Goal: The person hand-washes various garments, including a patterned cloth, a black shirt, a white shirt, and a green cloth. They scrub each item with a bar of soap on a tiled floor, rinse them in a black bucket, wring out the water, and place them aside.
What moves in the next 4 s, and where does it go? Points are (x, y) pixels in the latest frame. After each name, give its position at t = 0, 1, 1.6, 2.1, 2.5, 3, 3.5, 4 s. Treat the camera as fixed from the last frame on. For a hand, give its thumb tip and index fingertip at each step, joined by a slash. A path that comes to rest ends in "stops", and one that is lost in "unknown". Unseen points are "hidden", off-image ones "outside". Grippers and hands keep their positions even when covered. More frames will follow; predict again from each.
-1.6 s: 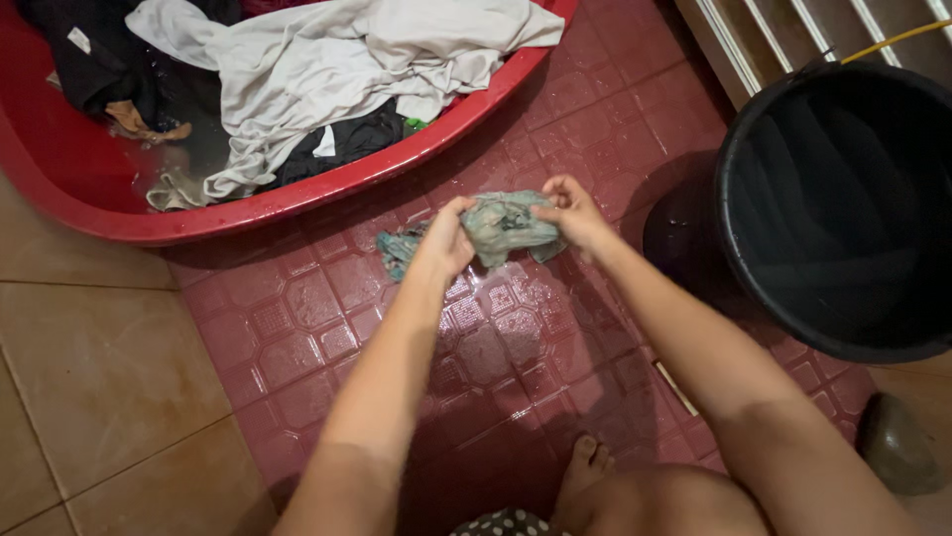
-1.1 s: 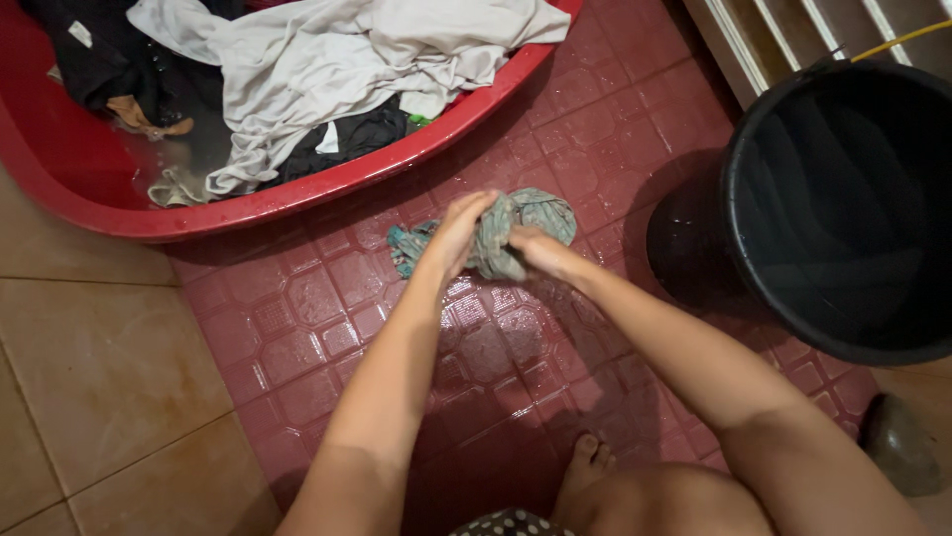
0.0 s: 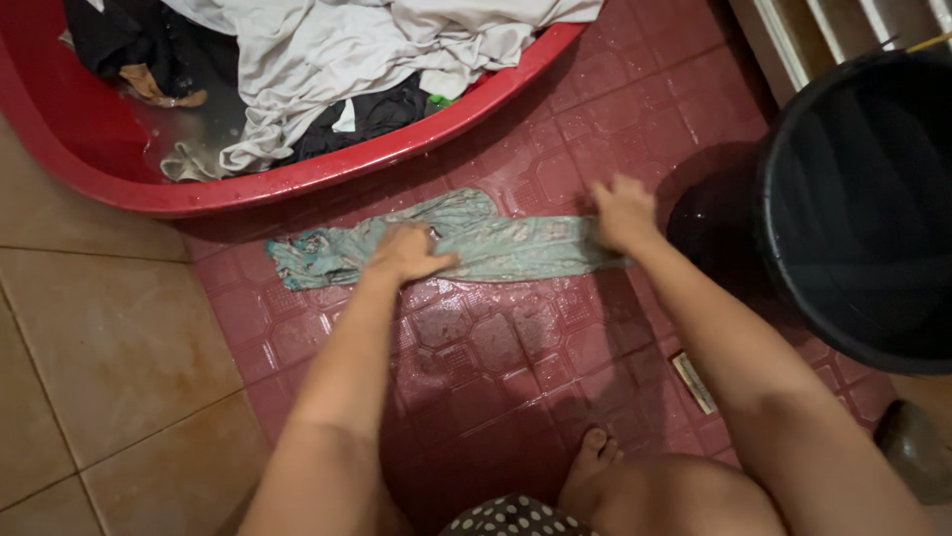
light green patterned pants: (454, 247) (455, 248) (458, 243) (468, 242) (471, 239) (467, 248) (467, 228) (471, 246)
left hand: (452, 260)/(425, 250) (451, 223)/(445, 228) (460, 189)/(451, 204) (476, 194)/(481, 196) (467, 179)/(488, 181) (455, 245)/(455, 218) (402, 214)/(414, 206) (464, 265)/(464, 224)
right hand: (597, 227)/(595, 188) (500, 209)/(499, 213) (524, 184)/(519, 186) (551, 172)/(544, 174) (539, 185)/(537, 178) (572, 190)/(580, 182) (671, 135)/(670, 138) (573, 202)/(578, 195)

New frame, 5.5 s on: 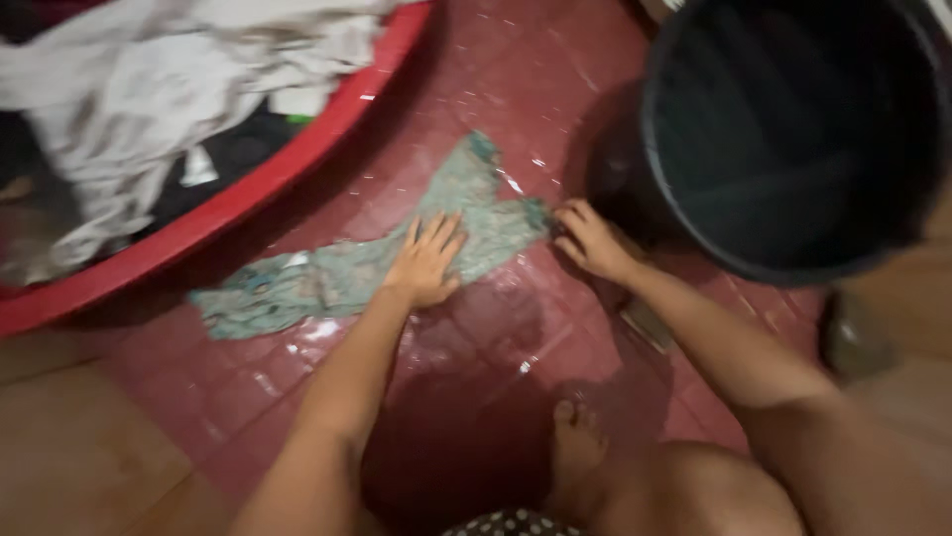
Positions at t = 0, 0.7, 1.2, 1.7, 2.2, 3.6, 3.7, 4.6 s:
light green patterned pants: (390, 261) (413, 263) (369, 276) (386, 268) (383, 270) (379, 273) (366, 268) (373, 240)
wooden scrub brush: (646, 325) (537, 223) (423, 208) (459, 135) (417, 192) (519, 86) (527, 85) (527, 87)
left hand: (458, 281)/(463, 234) (441, 256)/(422, 210) (438, 288)/(428, 256) (429, 287)/(428, 262) (429, 289)/(427, 262) (431, 288)/(426, 257) (416, 270)/(393, 246) (398, 272)/(396, 255)
right hand: (558, 241)/(555, 218) (540, 234)/(559, 214) (414, 225)/(421, 213) (459, 155)/(454, 138) (440, 191)/(432, 179) (523, 100)/(527, 78) (510, 109)/(507, 98) (483, 138)/(466, 124)

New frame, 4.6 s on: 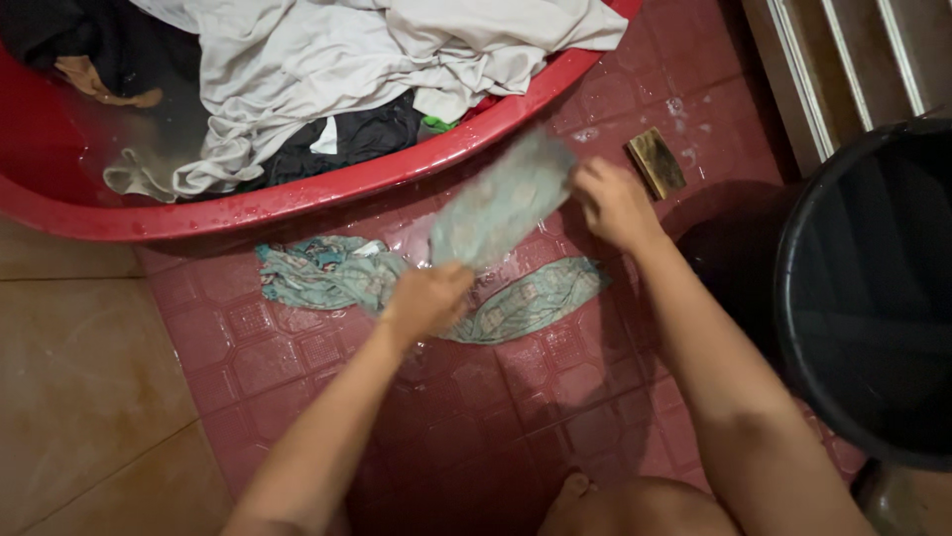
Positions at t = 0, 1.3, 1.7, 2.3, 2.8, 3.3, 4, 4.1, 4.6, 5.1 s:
light green patterned pants: (446, 256) (460, 274) (456, 279) (456, 276) (447, 273) (416, 286) (405, 269) (404, 272) (410, 260) (409, 254)
wooden scrub brush: (654, 162) (535, 199) (492, 229) (583, 164) (647, 181) (663, 217) stops
left hand: (460, 296)/(464, 279) (478, 308)/(458, 260) (480, 312)/(459, 261) (479, 309)/(459, 261) (482, 321)/(486, 281) (395, 275)/(389, 259) (452, 329)/(453, 323) (458, 328)/(457, 313) (455, 273)/(453, 267) (432, 291)/(440, 284)
right hand: (588, 194)/(578, 176) (537, 192)/(531, 184) (532, 177)/(531, 175) (571, 188)/(555, 166) (634, 205)/(642, 176) (574, 283)/(586, 277) (578, 270)/(590, 267) (581, 271)/(591, 265) (605, 258)/(611, 244) (593, 243)/(604, 244)

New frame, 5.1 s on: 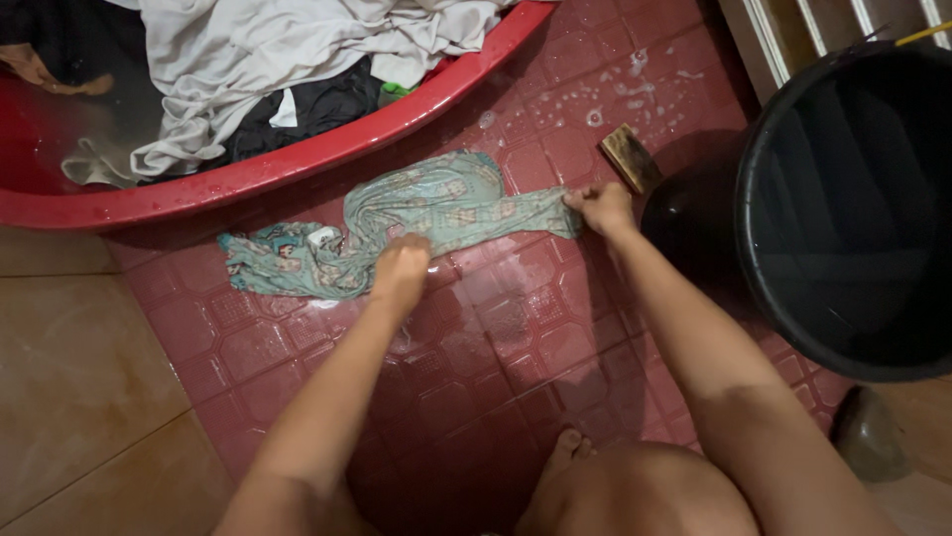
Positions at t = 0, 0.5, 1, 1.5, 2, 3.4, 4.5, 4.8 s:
light green patterned pants: (390, 226) (411, 215) (421, 199) (389, 230) (385, 227) (394, 226) (384, 225) (380, 238)
wooden scrub brush: (629, 159) (629, 159) (624, 152) (620, 146) (474, 245) (511, 221) (622, 134) (603, 140)
left hand: (415, 259)/(422, 251) (421, 259)/(419, 249) (404, 202)/(392, 197) (443, 290)/(445, 286) (451, 306)/(459, 278) (456, 307)/(464, 277) (417, 312)/(417, 286) (451, 309)/(450, 263)
right hand: (570, 200)/(581, 200) (593, 166)/(597, 166) (605, 133)/(612, 142) (605, 161)/(629, 130) (487, 223)/(498, 218) (496, 207)/(504, 198) (577, 187)/(573, 180) (581, 157)/(601, 107)

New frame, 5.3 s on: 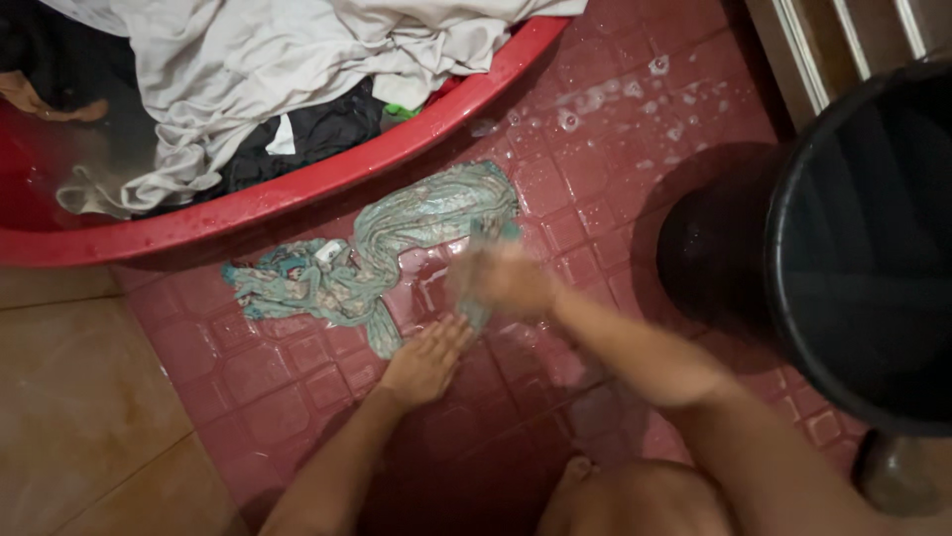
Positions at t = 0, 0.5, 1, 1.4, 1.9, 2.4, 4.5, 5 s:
light green patterned pants: (381, 256) (409, 248) (413, 253) (408, 247) (417, 246) (443, 244) (924, 244) (850, 240)
wooden scrub brush: (476, 271) (529, 162) (490, 249) (481, 259) (644, 196) stops
left hand: (454, 358)/(465, 321) (453, 353)/(468, 318) (459, 350)/(474, 314) (461, 346)/(475, 312) (413, 283)/(404, 239) (448, 302)/(426, 265) outside (838, 162)/(843, 156)
right hand: (493, 239)/(493, 235) (503, 184)/(516, 199) (484, 246)/(492, 250) (503, 210)/(523, 213) (531, 225)/(525, 208) (516, 239)/(490, 187) outside (863, 317)/(875, 264)

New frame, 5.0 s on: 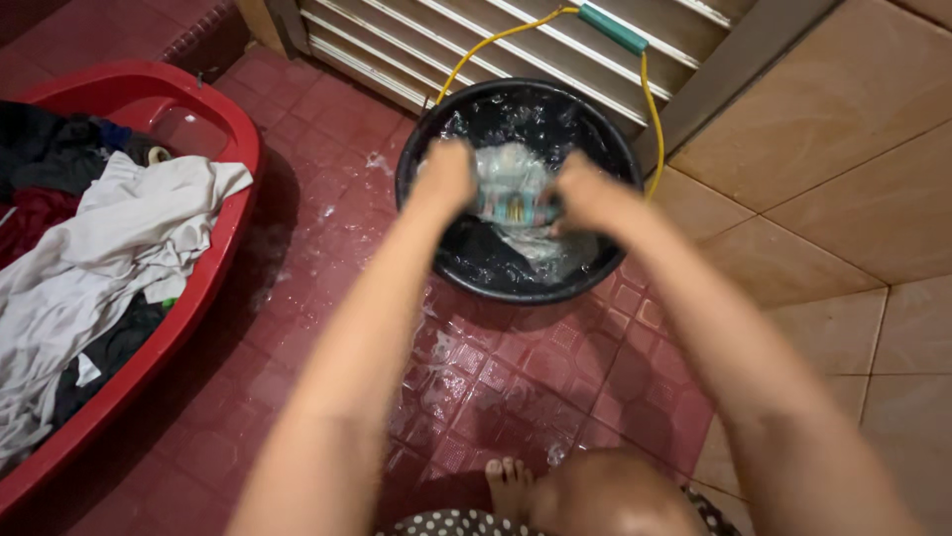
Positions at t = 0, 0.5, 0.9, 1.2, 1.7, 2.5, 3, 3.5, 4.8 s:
light green patterned pants: (513, 201) (515, 228) (506, 138) (503, 216) (498, 182) (271, 208) (218, 219) (268, 286) (261, 285)
left hand: (464, 169)/(468, 163) (469, 207)/(471, 191) (484, 37)/outside (480, 212)/(474, 191) (519, 111)/(491, 54) (220, 278)/(171, 224) (284, 269)/(268, 239) (217, 255)/(230, 231) (246, 239)/(236, 222)
right hand: (559, 237)/(539, 203) (549, 216)/(552, 202) (614, 34)/(618, 34) (520, 205)/(520, 191) (487, 104)/(503, 73) (224, 216)/(161, 107) (151, 190)/(173, 128) (282, 208)/(241, 222) (267, 337)/(271, 310)

